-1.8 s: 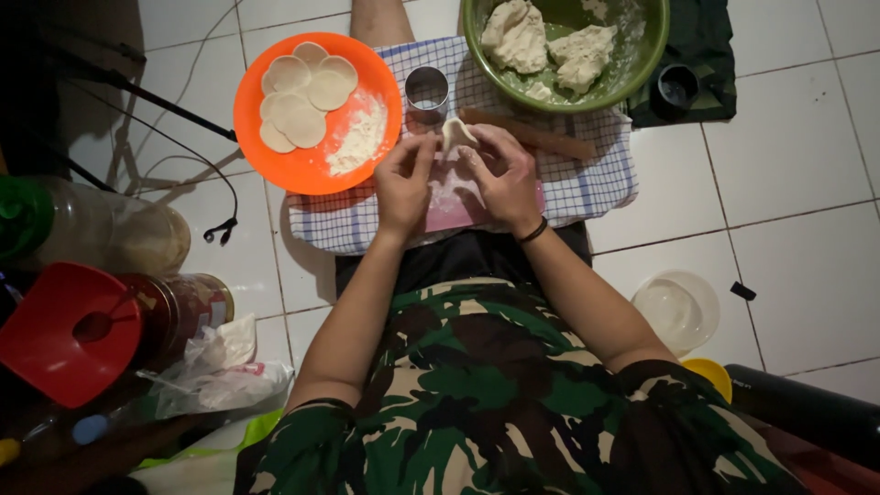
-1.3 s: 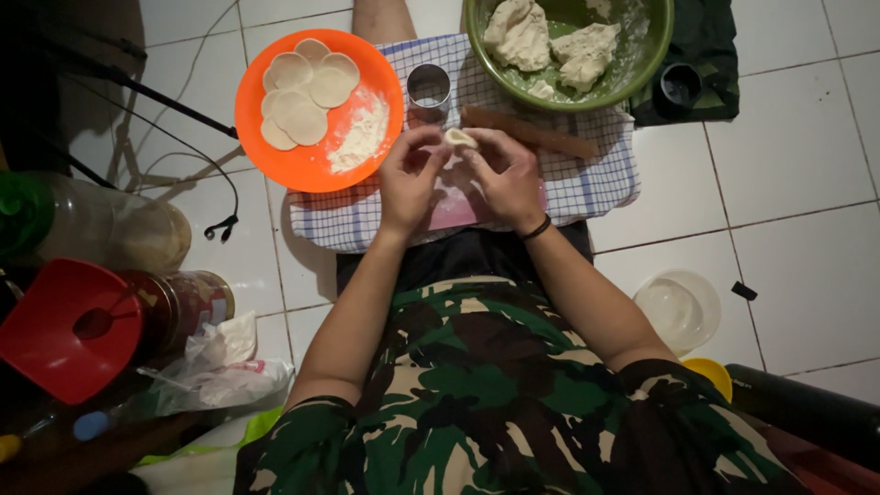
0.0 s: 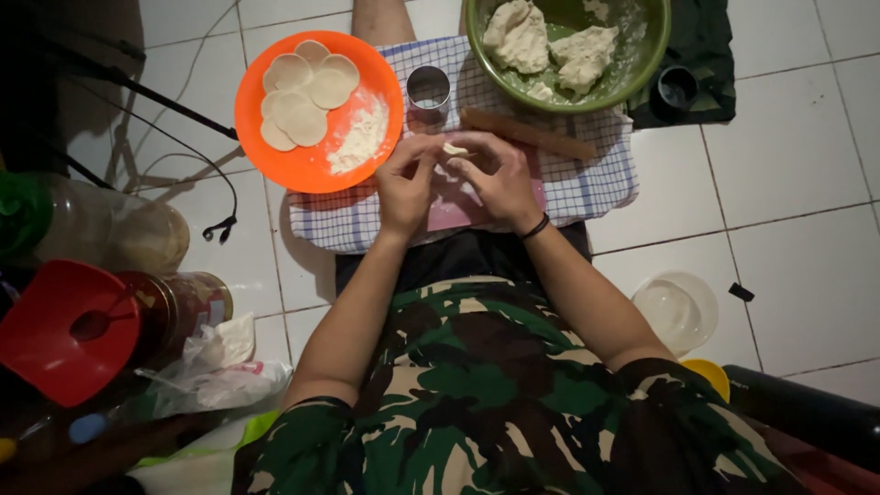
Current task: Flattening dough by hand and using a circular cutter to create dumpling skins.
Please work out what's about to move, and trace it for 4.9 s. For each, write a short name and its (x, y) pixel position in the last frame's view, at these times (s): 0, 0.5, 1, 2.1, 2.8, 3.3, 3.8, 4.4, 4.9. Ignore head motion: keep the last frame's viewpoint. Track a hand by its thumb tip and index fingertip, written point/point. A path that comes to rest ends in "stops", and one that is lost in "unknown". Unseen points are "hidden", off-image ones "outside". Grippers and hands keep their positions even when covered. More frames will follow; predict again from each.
left hand: (442, 147)/(446, 141) (461, 162)/(455, 152) (462, 158)/(457, 152) (452, 153)/(449, 147) (452, 153)/(450, 127) (454, 154)/(458, 142) (444, 156)/(457, 145) (454, 156)/(446, 127) (465, 160)/(455, 138)
right hand: (443, 166)/(447, 140) (457, 158)/(463, 149) (461, 153)/(460, 145) (448, 160)/(448, 141) (453, 163)/(454, 148) (462, 159)/(456, 156) (452, 157)/(448, 143) (463, 144)/(458, 140) (462, 162)/(462, 154)

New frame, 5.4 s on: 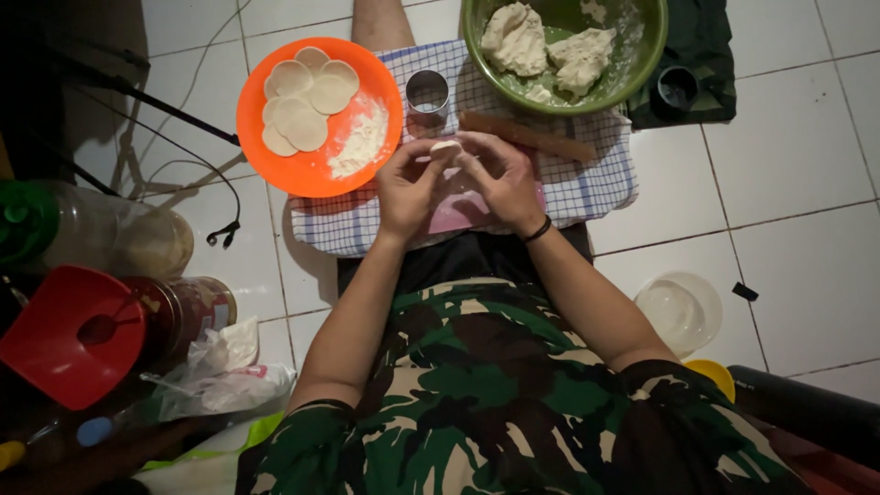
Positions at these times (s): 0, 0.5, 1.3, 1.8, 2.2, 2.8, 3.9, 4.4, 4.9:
small round piece of white dough: (445, 151) (454, 156) (461, 155) (459, 162) (457, 157) (460, 163) (453, 169) (443, 163) (451, 169)
left hand: (444, 152)/(437, 141) (445, 154)/(445, 152) (454, 155)/(454, 157) (455, 161)/(458, 157) (447, 158)/(448, 134) (450, 162)/(461, 147) (453, 169)/(465, 156) (445, 155)/(444, 135) (453, 160)/(460, 151)
right hand: (454, 157)/(455, 137) (455, 163)/(456, 151) (455, 161)/(458, 140) (447, 170)/(453, 133) (447, 170)/(454, 129) (445, 176)/(446, 126) (449, 192)/(439, 129) (444, 178)/(446, 126) (448, 185)/(443, 131)

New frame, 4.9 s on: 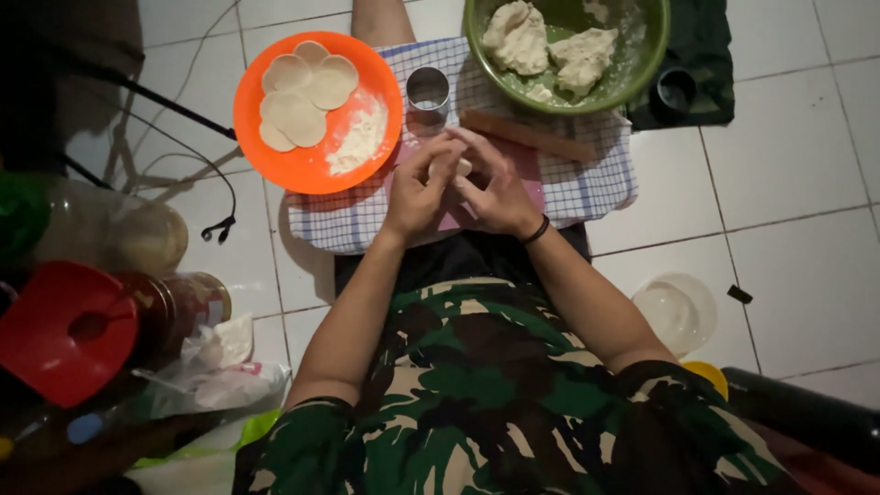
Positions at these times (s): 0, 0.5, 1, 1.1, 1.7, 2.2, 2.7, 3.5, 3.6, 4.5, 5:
small round piece of white dough: (452, 168) (451, 161) (459, 160) (459, 158) (464, 159) (460, 167) (470, 174) (458, 165) (456, 164) (459, 172) (462, 173)
left hand: (455, 159)/(462, 149) (446, 153)/(457, 135) (452, 158)/(466, 136) (454, 159)/(466, 139) (472, 372)/(435, 284) (485, 258)/(474, 215) (487, 173)/(485, 143) (464, 160)/(476, 151) (463, 156)/(478, 149) (460, 157)/(480, 141) (467, 157)/(485, 148)
right hand: (450, 184)/(445, 129) (439, 186)/(447, 126) (447, 177)/(453, 123) (453, 174)/(458, 119) (458, 175)/(465, 124) (452, 182)/(459, 134) (457, 187)/(457, 136) (455, 190)/(466, 120) (452, 184)/(468, 119) (456, 186)/(469, 117) (457, 185)/(469, 125)

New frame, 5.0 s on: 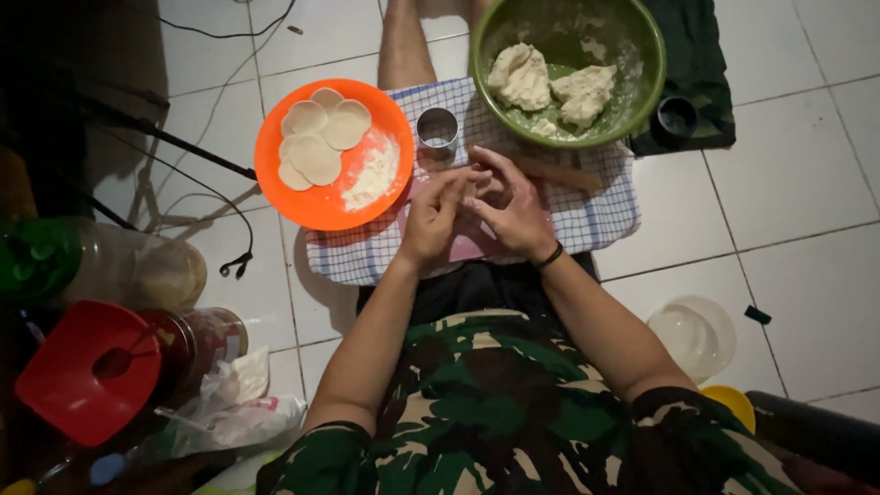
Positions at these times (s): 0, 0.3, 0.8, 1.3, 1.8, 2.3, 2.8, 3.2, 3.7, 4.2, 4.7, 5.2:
left hand: (469, 182)/(486, 173) (465, 183)/(484, 173) (462, 182)/(479, 162) (458, 180)/(467, 160) (455, 180)/(454, 159) (458, 183)/(475, 173) (471, 189)/(477, 172) (456, 183)/(446, 152) (461, 183)/(462, 160) stops
right hand: (459, 208)/(469, 151) (459, 197)/(471, 151) (468, 192)/(473, 150) (458, 202)/(465, 150) (458, 195)/(470, 143) (460, 199)/(471, 145) (458, 207)/(474, 142) (471, 194)/(487, 143) (455, 200)/(461, 152) (454, 203)/(459, 159) stops

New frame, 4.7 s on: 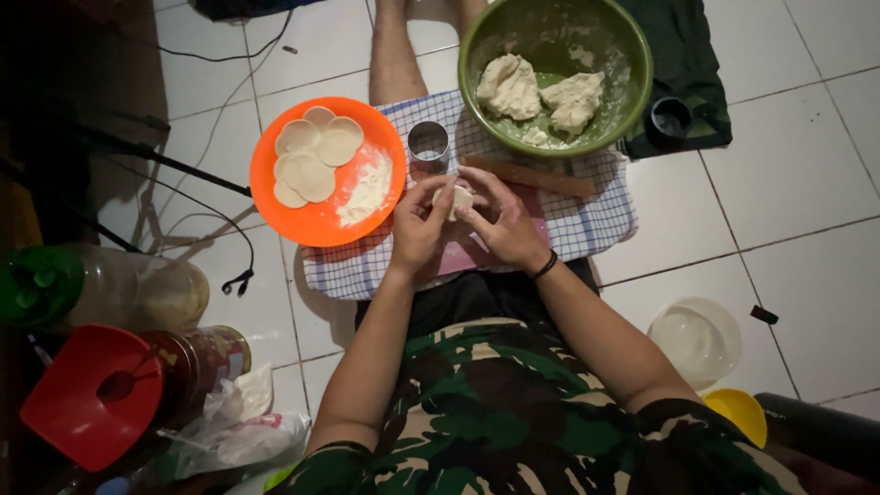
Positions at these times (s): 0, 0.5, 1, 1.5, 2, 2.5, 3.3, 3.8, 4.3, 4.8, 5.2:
small round piece of white dough: (454, 202) (455, 198) (461, 199) (465, 202) (468, 191) (463, 192) (455, 193) (457, 197) (444, 200) stops
left hand: (456, 189)/(458, 176) (455, 186)/(457, 172) (461, 192)/(466, 180) (474, 203)/(470, 183) (473, 187)/(473, 173) (461, 186)/(464, 176) (457, 185)/(464, 176) (469, 194)/(470, 174) (462, 189)/(467, 173) (468, 190)/(469, 169) (460, 185)/(472, 177)
right hand: (452, 212)/(455, 171) (451, 211)/(453, 171) (462, 212)/(462, 176) (473, 213)/(469, 178) (473, 203)/(469, 168) (464, 204)/(469, 160) (457, 206)/(465, 156) (456, 218)/(458, 158) (448, 223)/(451, 160) (462, 202)/(468, 153) (459, 203)/(471, 147)

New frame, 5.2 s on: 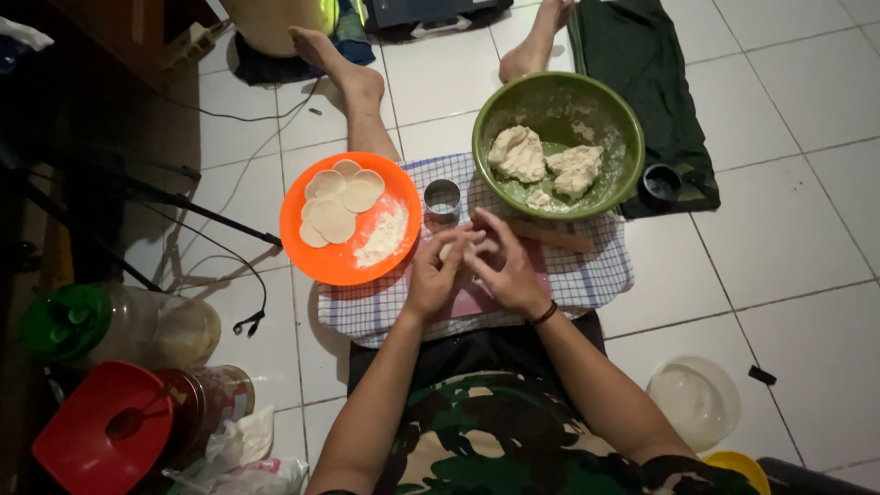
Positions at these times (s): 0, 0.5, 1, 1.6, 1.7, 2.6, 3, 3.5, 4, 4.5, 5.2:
left hand: (466, 241)/(478, 234) (456, 243)/(471, 229) (454, 240)/(457, 225) (463, 242)/(474, 220) (466, 245)/(479, 225) (460, 238)/(471, 223) (446, 234)/(456, 224) (459, 242)/(460, 230) (450, 239)/(463, 230) (446, 236)/(459, 229) (457, 243)/(467, 232)
right hand: (465, 258)/(477, 206) (457, 261)/(472, 212) (475, 253)/(492, 207) (457, 263)/(469, 213) (456, 259)/(468, 214) (460, 259)/(466, 214) (462, 255)/(470, 209) (466, 244)/(480, 203) (465, 254)/(480, 203) (445, 272)/(457, 214) (461, 264)/(467, 207)

